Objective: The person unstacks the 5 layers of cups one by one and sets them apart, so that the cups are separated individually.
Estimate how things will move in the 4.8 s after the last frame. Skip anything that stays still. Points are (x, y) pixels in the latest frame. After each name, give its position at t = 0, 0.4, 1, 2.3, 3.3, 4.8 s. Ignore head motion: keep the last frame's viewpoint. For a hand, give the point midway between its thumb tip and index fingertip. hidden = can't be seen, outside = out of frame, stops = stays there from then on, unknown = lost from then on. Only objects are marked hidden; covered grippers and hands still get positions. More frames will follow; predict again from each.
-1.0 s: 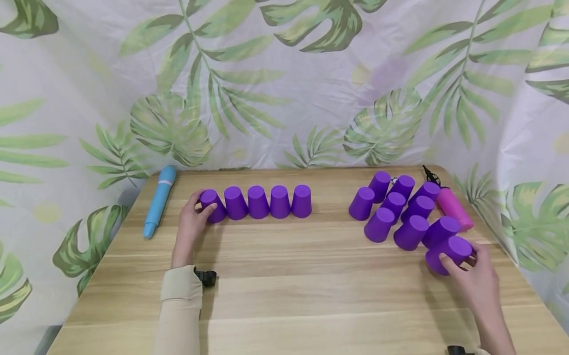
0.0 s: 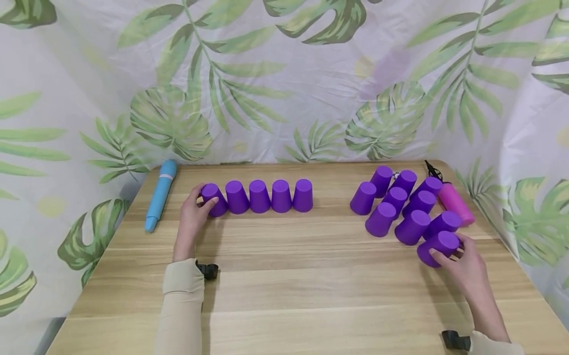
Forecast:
purple plastic cup: (303, 195) (303, 195) (301, 195) (330, 187) (335, 192) (336, 191)
purple plastic cup: (281, 195) (281, 195) (281, 195) (281, 195) (281, 195) (341, 208)
right hand: (431, 241) (423, 225) (295, 189) (320, 178) (323, 181) (329, 198)

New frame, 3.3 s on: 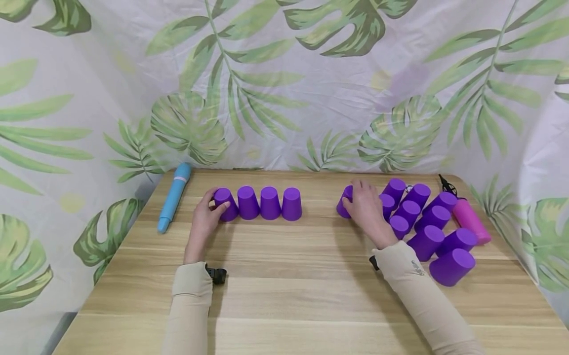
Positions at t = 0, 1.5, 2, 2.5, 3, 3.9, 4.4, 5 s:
purple plastic cup: (292, 203) (354, 218) (361, 222) stops
purple plastic cup: (270, 203) (270, 203) (270, 203) (270, 203) (270, 203) (270, 205) (299, 214) (346, 233)
right hand: (335, 190) (341, 207) (350, 211) (334, 205) (275, 198) (261, 196) (291, 205) (338, 224)

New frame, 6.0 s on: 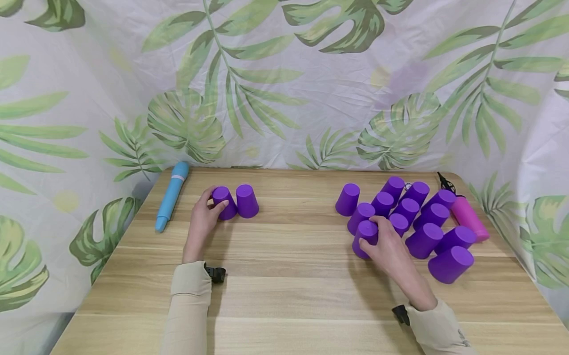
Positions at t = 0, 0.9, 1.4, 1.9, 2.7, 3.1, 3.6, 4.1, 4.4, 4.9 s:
purple plastic cup: (247, 201) (247, 201) (247, 201) (246, 201) (244, 202) (262, 204) (352, 223) (426, 239) (422, 252) (413, 257)
right hand: (355, 228) (327, 213) (258, 190) (233, 183) (231, 195) (249, 202) (345, 218) (422, 231) (414, 241) (406, 246)

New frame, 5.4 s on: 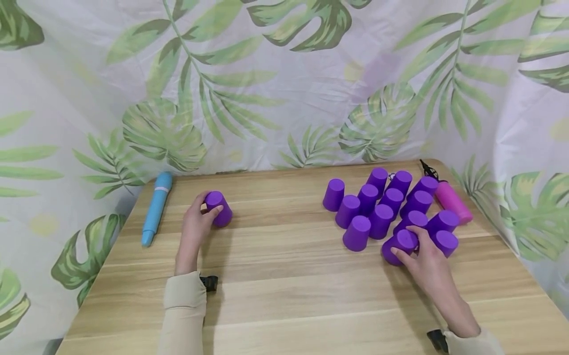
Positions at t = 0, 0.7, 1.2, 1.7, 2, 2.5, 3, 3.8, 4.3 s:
purple plastic cup: (219, 208) (269, 207) (331, 249) (360, 264) (365, 266) (371, 265) (376, 264) (378, 261) (377, 259)
left hand: (206, 197) (257, 201) (323, 243) (351, 256) (356, 259) (363, 259) (366, 259) (366, 251) (364, 248)

